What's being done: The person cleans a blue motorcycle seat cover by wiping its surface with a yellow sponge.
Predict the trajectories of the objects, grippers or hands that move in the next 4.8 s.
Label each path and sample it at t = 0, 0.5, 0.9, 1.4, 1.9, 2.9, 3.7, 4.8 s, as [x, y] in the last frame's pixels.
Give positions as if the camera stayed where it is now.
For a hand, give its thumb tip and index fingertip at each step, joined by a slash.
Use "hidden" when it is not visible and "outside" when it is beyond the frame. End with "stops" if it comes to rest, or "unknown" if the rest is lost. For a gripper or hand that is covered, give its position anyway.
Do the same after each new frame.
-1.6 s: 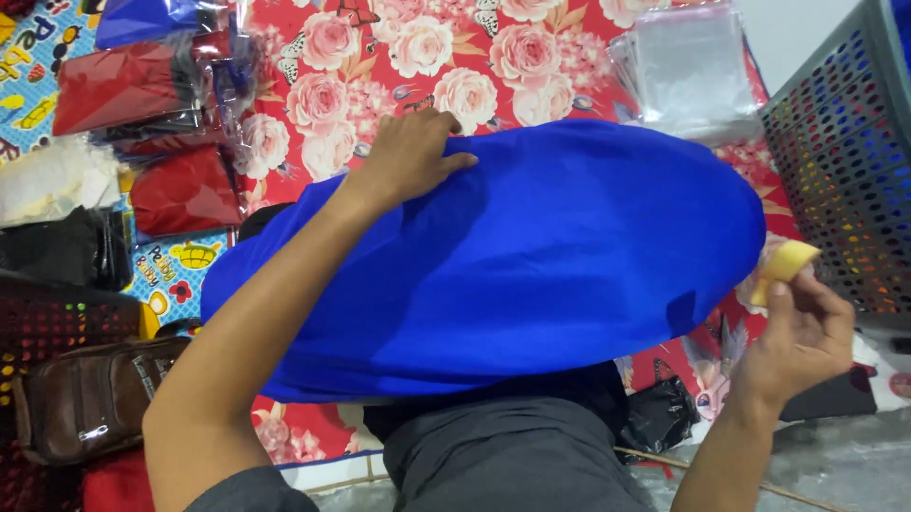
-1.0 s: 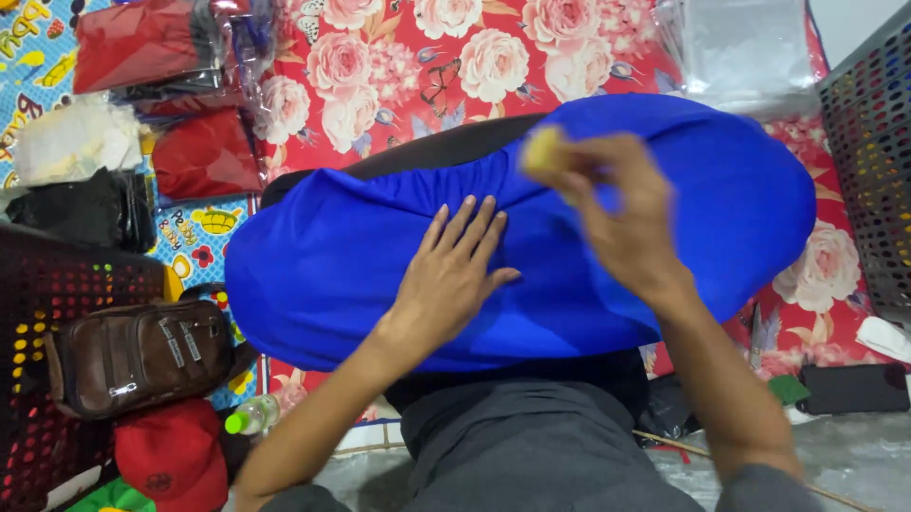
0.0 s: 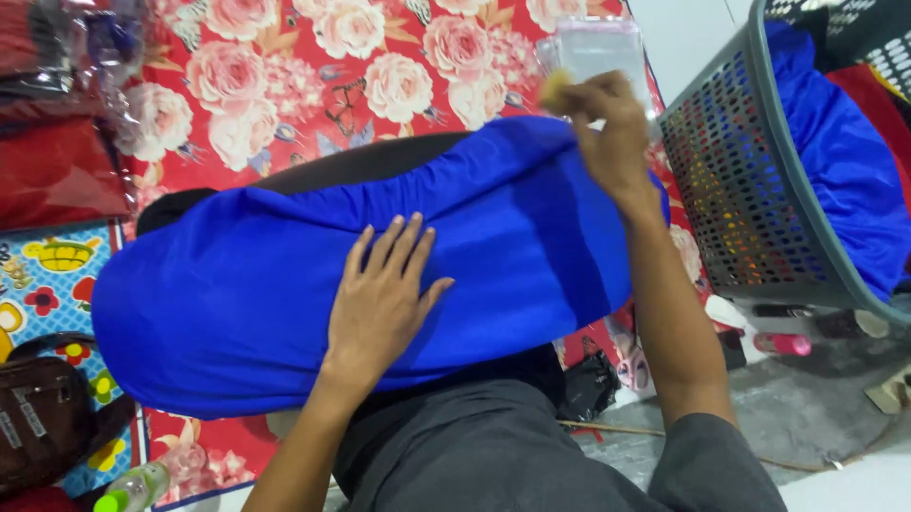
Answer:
yellow sponge: [555, 91] [632, 120] [670, 219] [668, 228] [646, 242] [537, 268] [354, 361] [485, 369]
blue motorcycle seat cover: [391, 273] [424, 261] [428, 256] [428, 256] [421, 250] [413, 224] stops
left hand: [449, 280]/[425, 227] [440, 286]/[439, 265] [381, 312]/[377, 297] [361, 294]/[361, 255] [361, 141]/[353, 133] [365, 435]/[349, 427] [447, 419]/[445, 414] [404, 353]/[411, 319]
right hand: [575, 110]/[565, 91] [637, 134]/[643, 116] [672, 233]/[679, 218] [667, 238]/[683, 232] [644, 253]/[678, 251] [530, 280]/[565, 265] [364, 345]/[357, 347] [500, 361]/[496, 355]

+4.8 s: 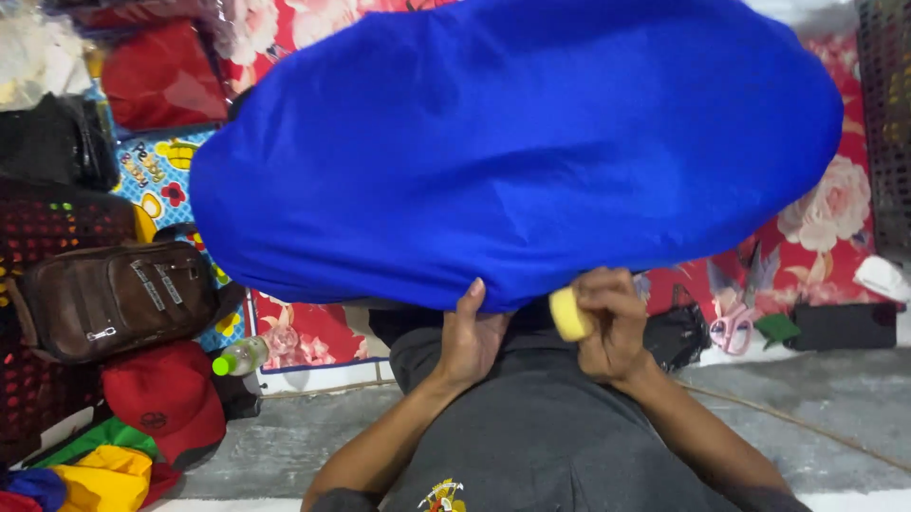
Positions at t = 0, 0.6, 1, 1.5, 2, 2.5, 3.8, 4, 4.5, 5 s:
yellow sponge: [568, 313] [558, 286] [363, 318] [680, 289] [672, 147] outside [371, 66] [352, 113] [500, 50] [662, 55]
blue motorcycle seat cover: [515, 154] [519, 185] [528, 170] [484, 171] [502, 185] [499, 196] [532, 200] [527, 194] [496, 201] [486, 197]
left hand: [483, 279]/[495, 246] [498, 355]/[515, 374] [523, 387]/[529, 374] [504, 362]/[519, 362] [469, 344]/[488, 340] [477, 102]/[462, 48] [466, 50]/[444, 51] [475, 48]/[463, 63] [473, 59]/[463, 77] [483, 48]/[452, 73]
right hand: [586, 307]/[583, 300] [564, 280]/[578, 283] [378, 327]/[379, 320] [707, 301]/[692, 284] [714, 162]/[705, 128] [688, 0]/outside [415, 88]/[378, 51] [384, 123]/[360, 111] [548, 72]/[512, 42] [714, 76]/[681, 56]

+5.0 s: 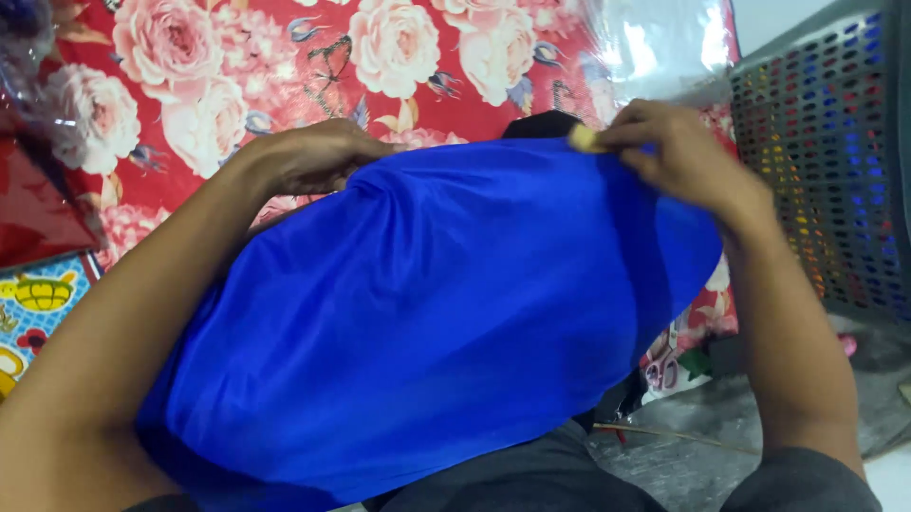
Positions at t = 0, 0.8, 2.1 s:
yellow sponge: [582, 138] [759, 192] hidden
blue motorcycle seat cover: [434, 313] [497, 299] [445, 270]
left hand: [399, 147]/[370, 181] [410, 202]/[401, 192] [163, 487]/[150, 479]
right hand: [634, 162]/[601, 141] [752, 213]/[780, 198] [699, 233]/[693, 222]

